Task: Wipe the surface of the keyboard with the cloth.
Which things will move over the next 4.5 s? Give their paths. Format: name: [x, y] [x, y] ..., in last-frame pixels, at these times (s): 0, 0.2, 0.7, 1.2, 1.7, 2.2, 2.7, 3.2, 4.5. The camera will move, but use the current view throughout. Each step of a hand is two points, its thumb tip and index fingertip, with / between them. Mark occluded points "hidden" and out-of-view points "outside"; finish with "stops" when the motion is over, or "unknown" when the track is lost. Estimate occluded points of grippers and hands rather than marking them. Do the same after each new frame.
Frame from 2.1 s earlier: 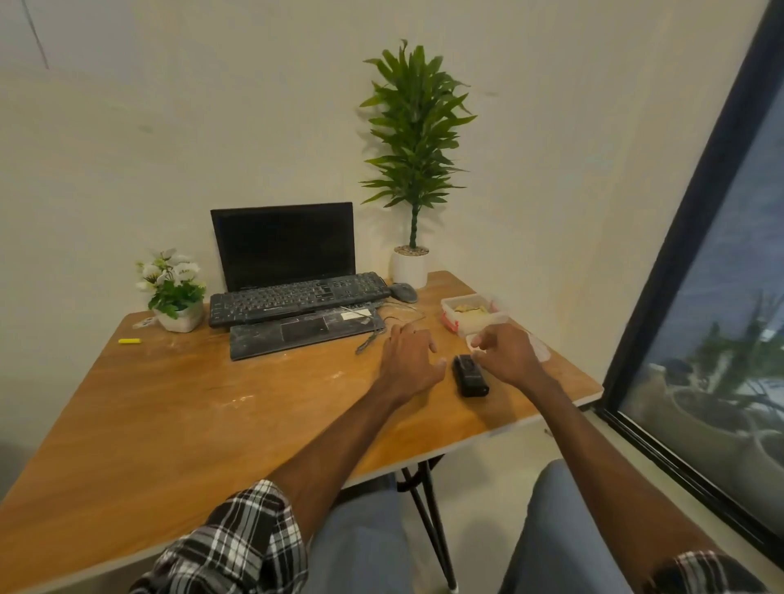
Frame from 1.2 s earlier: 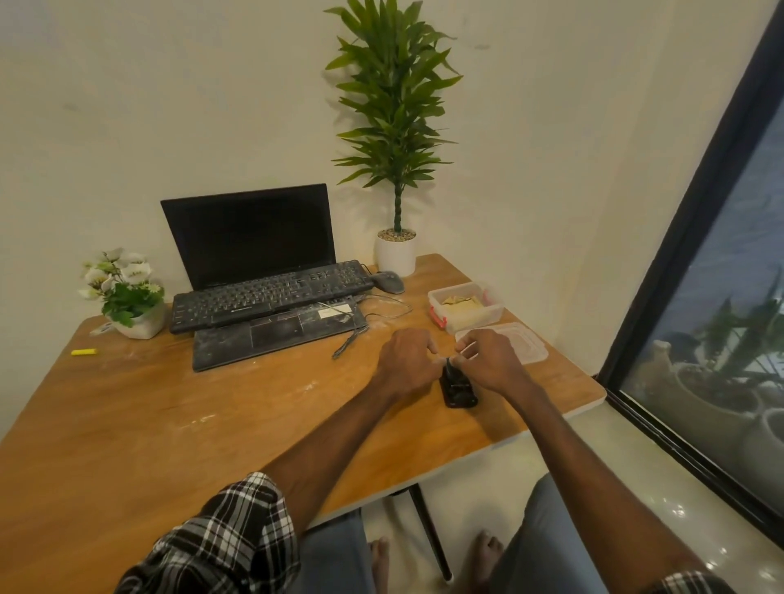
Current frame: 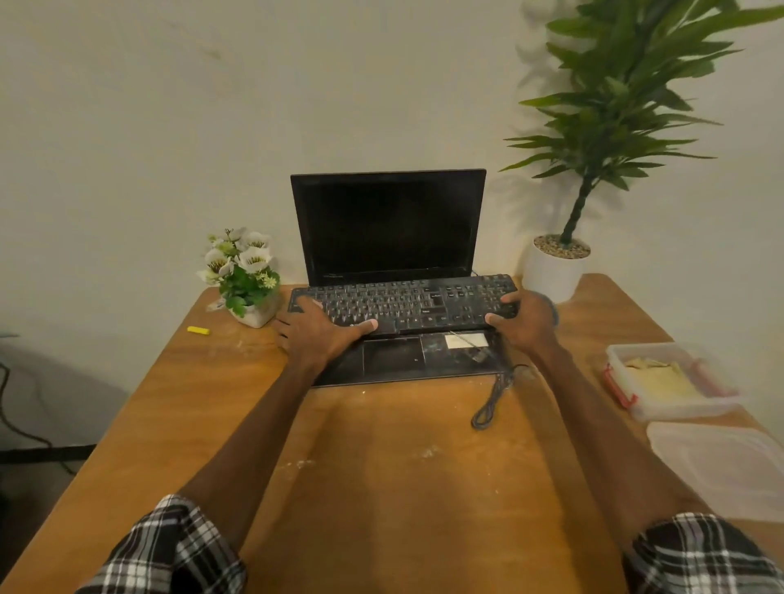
black external keyboard: [404, 306] [416, 344] [424, 389] stops
yellow cleaning cloth: [662, 380] [662, 380] [662, 380] [642, 372] [633, 318] [416, 341] [320, 345] [296, 355] [346, 364]
left hand: [376, 321]/[303, 304] [383, 361]/[319, 344] [406, 418]/[319, 382] [449, 413]/[375, 365] [449, 414]/[377, 366] [380, 407]/[315, 340] [303, 444]/[291, 336] [308, 438]/[272, 325] [307, 436]/[282, 327]
right hand: [487, 317]/[507, 302] [510, 361]/[529, 343] [561, 385]/[571, 364] [640, 395]/[679, 367] [634, 324]/[658, 332] [422, 331]/[425, 328] [335, 358]/[319, 330] [321, 366]/[292, 338] [382, 367]/[341, 366]

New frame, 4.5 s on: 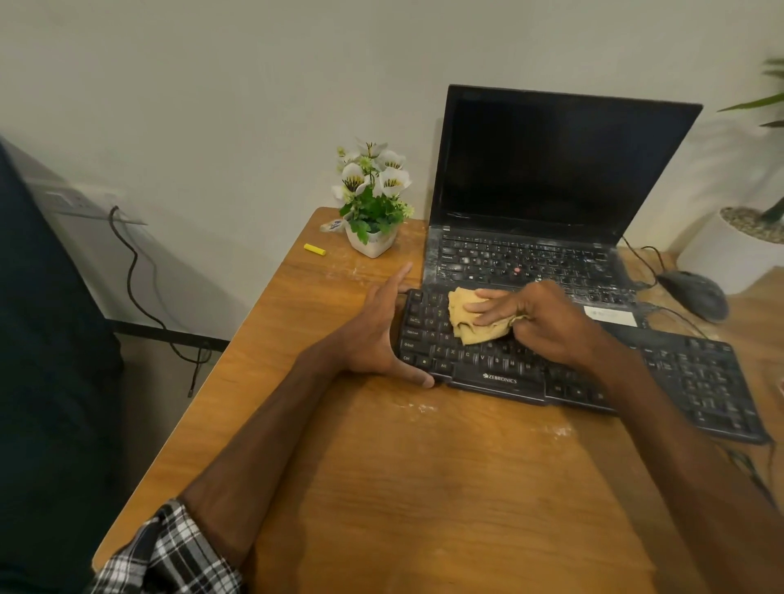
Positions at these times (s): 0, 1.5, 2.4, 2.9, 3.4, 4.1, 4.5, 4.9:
yellow cleaning cloth: [477, 316] [473, 324] [569, 331] [618, 331] [641, 320] [656, 306] [649, 309] [617, 280]
left hand: [431, 382]/[412, 263] [429, 381]/[430, 284] [431, 382]/[431, 286] [431, 382]/[432, 285] [468, 383]/[461, 286] [545, 397]/[552, 303] [542, 397]/[550, 303] [524, 406]/[536, 300]
right hand: [518, 327]/[475, 318] [503, 336]/[472, 314] [596, 331]/[566, 310] [646, 337]/[619, 312] [635, 321]/[632, 313] [645, 310]/[687, 263] [624, 319]/[632, 284] [594, 290]/[610, 254]

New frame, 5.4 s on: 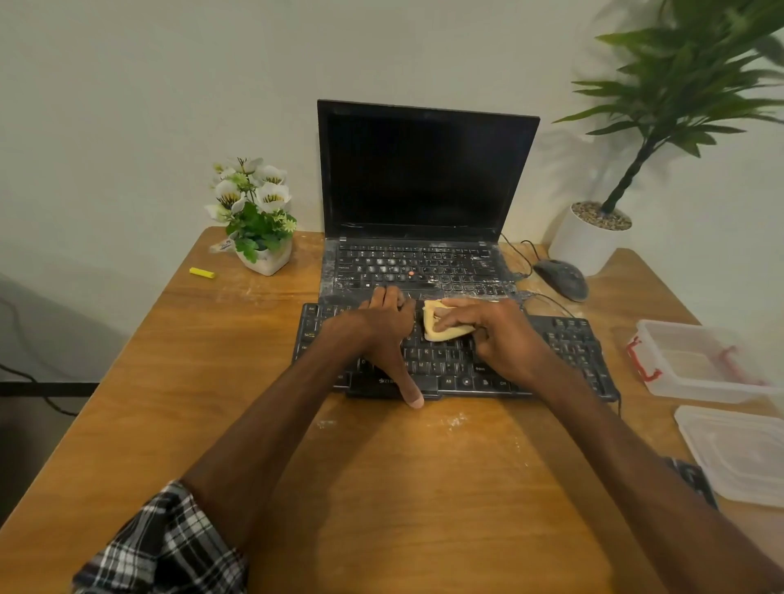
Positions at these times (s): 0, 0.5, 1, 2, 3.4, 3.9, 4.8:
yellow cleaning cloth: [445, 320] [476, 310] [528, 324] [535, 307] [587, 328] [584, 317] [573, 337]
left hand: [418, 407]/[412, 300] [444, 410]/[446, 294] [454, 404]/[452, 303] stops
right hand: [480, 334]/[439, 326] [506, 318]/[467, 297] [559, 338]/[524, 325] [562, 326]/[528, 306] [617, 353]/[590, 317] [600, 344]/[592, 313] [584, 365]/[587, 330]

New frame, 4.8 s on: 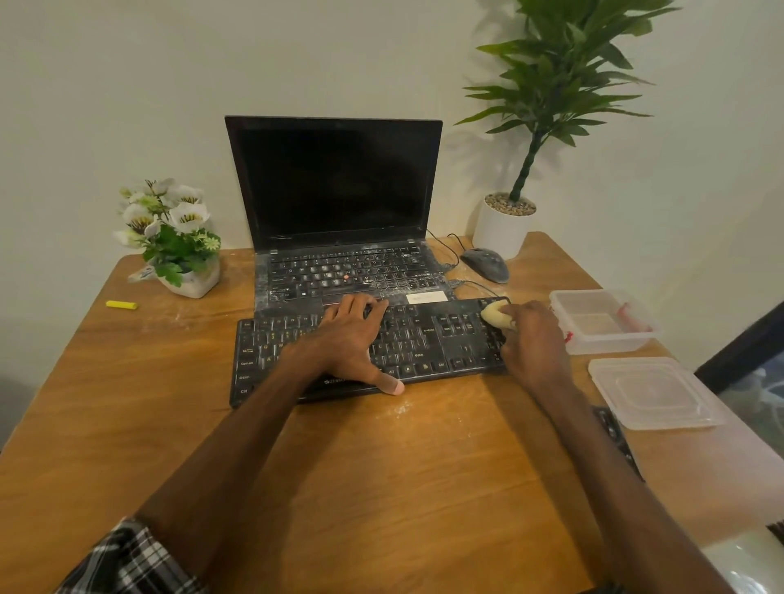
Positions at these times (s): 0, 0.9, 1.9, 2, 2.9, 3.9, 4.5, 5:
yellow cleaning cloth: [496, 315] [476, 320] [458, 324] [445, 326] [415, 331] [412, 328] [408, 332] [374, 336]
left hand: [402, 389]/[388, 298] [403, 390]/[388, 298] [404, 390]/[387, 298] [404, 391]/[388, 299] [402, 390]/[389, 298] [403, 389]/[388, 297] [300, 407]/[265, 309] [299, 406]/[268, 311]
right hand: [509, 338]/[507, 307] [481, 348]/[483, 321] [462, 346]/[468, 315] [451, 347]/[453, 317] [426, 357]/[418, 337] [429, 355]/[414, 323] [417, 360]/[409, 324] [381, 366]/[378, 326]

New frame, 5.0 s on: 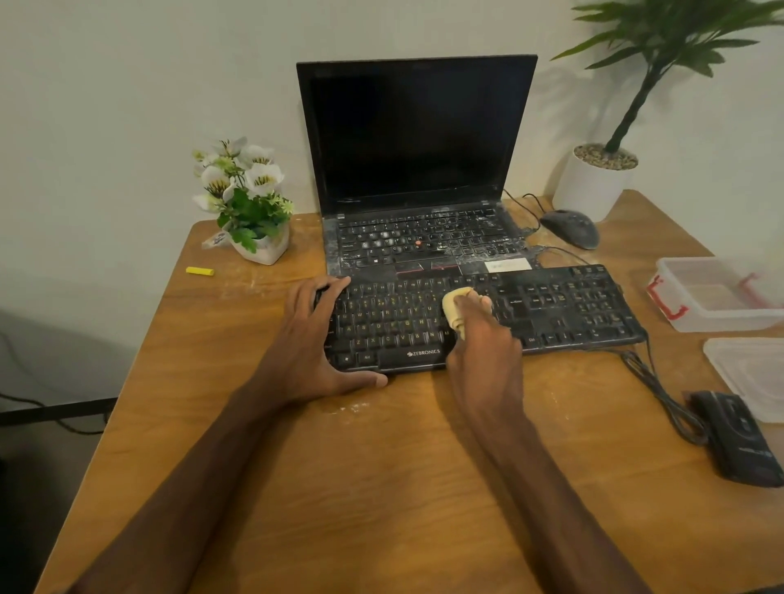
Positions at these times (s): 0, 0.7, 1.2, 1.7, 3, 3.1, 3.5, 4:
yellow cleaning cloth: [459, 307] [481, 307] [401, 323] [435, 315] [356, 310] [362, 317] [324, 330] [329, 358]
left hand: [384, 378]/[346, 279] [382, 377]/[342, 276] [383, 377]/[340, 276] [383, 378]/[340, 275] [360, 382]/[333, 279] [359, 382]/[333, 280] [355, 384]/[330, 278] [351, 386]/[328, 281]
right hand: [467, 340]/[463, 296] [487, 341]/[482, 294] [416, 356]/[400, 306] [449, 351]/[441, 301] [380, 333]/[357, 290] [383, 348]/[359, 302] [356, 348]/[320, 311] [353, 382]/[313, 351]

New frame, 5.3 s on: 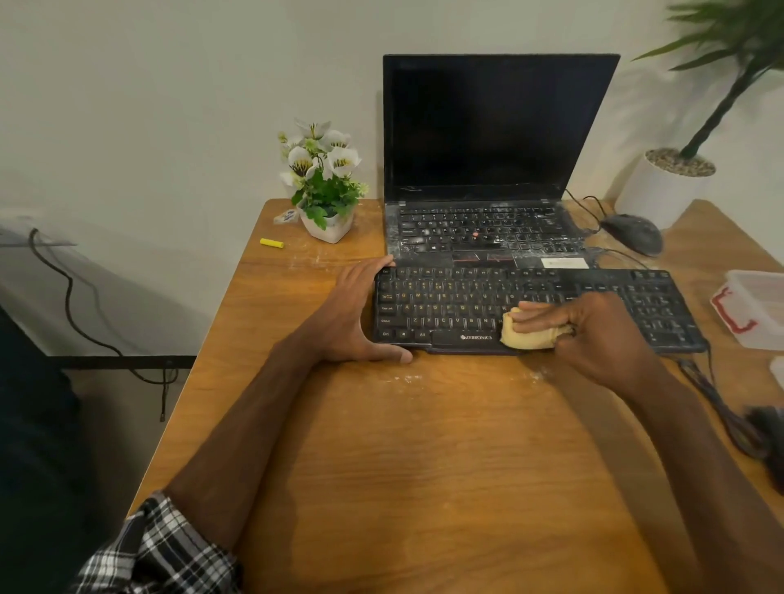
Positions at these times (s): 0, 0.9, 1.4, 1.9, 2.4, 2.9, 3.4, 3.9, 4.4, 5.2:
yellow cleaning cloth: [529, 329] [533, 333] [528, 335] [524, 333] [558, 335] [627, 335] [648, 337] [640, 330] [709, 332] [682, 338]
left hand: [412, 356]/[392, 257] [412, 356]/[392, 257] [413, 355]/[393, 258] [453, 356]/[422, 254] [534, 358]/[509, 261] [544, 360]/[512, 259] [568, 352]/[544, 258] stops
right hand: [559, 344]/[518, 319] [564, 350]/[525, 325] [564, 361]/[519, 334] [554, 365]/[513, 323] [587, 355]/[546, 327] [643, 344]/[613, 320] [679, 359]/[642, 331] [655, 352]/[630, 320] [746, 333]/[703, 320] [690, 364]/[686, 343]

